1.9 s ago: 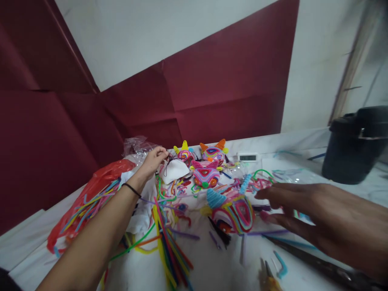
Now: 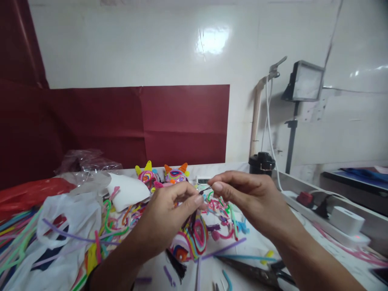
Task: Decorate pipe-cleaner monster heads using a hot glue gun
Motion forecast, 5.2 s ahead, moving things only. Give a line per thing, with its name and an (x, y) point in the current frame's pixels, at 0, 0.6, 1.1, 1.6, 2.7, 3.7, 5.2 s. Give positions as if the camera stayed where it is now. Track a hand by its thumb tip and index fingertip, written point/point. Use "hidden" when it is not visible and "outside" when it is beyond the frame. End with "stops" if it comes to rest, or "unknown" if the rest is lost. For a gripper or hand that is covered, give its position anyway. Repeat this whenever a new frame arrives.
purple tassel with dark cord loop: (194, 215) (207, 200) (213, 197) (219, 191) (250, 209) hidden hidden
left hand: (201, 197)/(201, 208) (217, 197)/(211, 205) (216, 189)/(210, 200) (212, 190)/(213, 204) (196, 205)/(193, 198) (171, 276)/(166, 223) (180, 269)/(170, 219)
right hand: (210, 186)/(209, 190) (209, 193)/(212, 197) (214, 195)/(209, 181) (214, 195)/(210, 187) (223, 168)/(231, 174) (207, 205)/(207, 210) (203, 220)/(191, 210)

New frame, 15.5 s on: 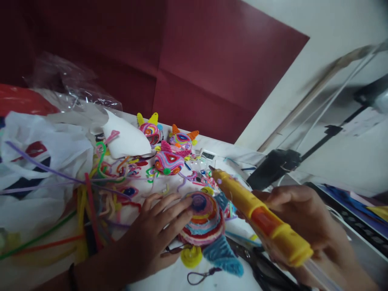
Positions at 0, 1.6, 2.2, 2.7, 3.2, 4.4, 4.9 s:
purple tassel with dark cord loop: (206, 275) (206, 275) (206, 275) (206, 275) (206, 275) (204, 281) outside
yellow hot glue gun: (261, 217) hidden outside outside stops
left hand: (180, 239)/(193, 216) (177, 229)/(193, 207) (176, 228)/(198, 205) (176, 230)/(198, 207) (177, 237)/(196, 210) (182, 247)/(198, 214) (175, 248)/(194, 216)

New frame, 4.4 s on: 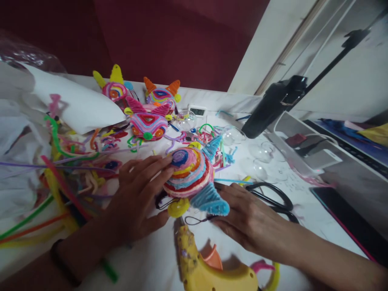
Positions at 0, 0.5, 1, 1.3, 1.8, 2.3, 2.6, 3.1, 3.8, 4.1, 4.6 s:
purple tassel with dark cord loop: (203, 219) (215, 231) (261, 179) (218, 133) (186, 136) (182, 140) (180, 140) (182, 140) (178, 144) (178, 146) (176, 152)
left hand: (168, 205)/(177, 172) (162, 206)/(174, 175) (160, 207)/(173, 176) (160, 208)/(173, 176) stops
right hand: (214, 220)/(213, 218) (228, 224)/(226, 231) (268, 169)/(262, 172) (226, 130)/(213, 132) (179, 132)/(179, 138) (178, 132)/(172, 139) (176, 133)/(173, 140) (176, 134)/(172, 141) (178, 138)/(171, 144) (179, 141)/(171, 147) (178, 145)/(171, 152)

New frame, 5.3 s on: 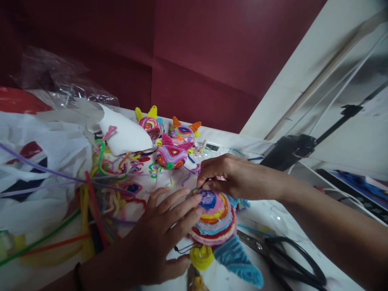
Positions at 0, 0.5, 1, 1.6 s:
right hand: (208, 185)/(198, 192) (207, 188)/(196, 191) (208, 187)/(199, 192) (204, 187)/(189, 192)

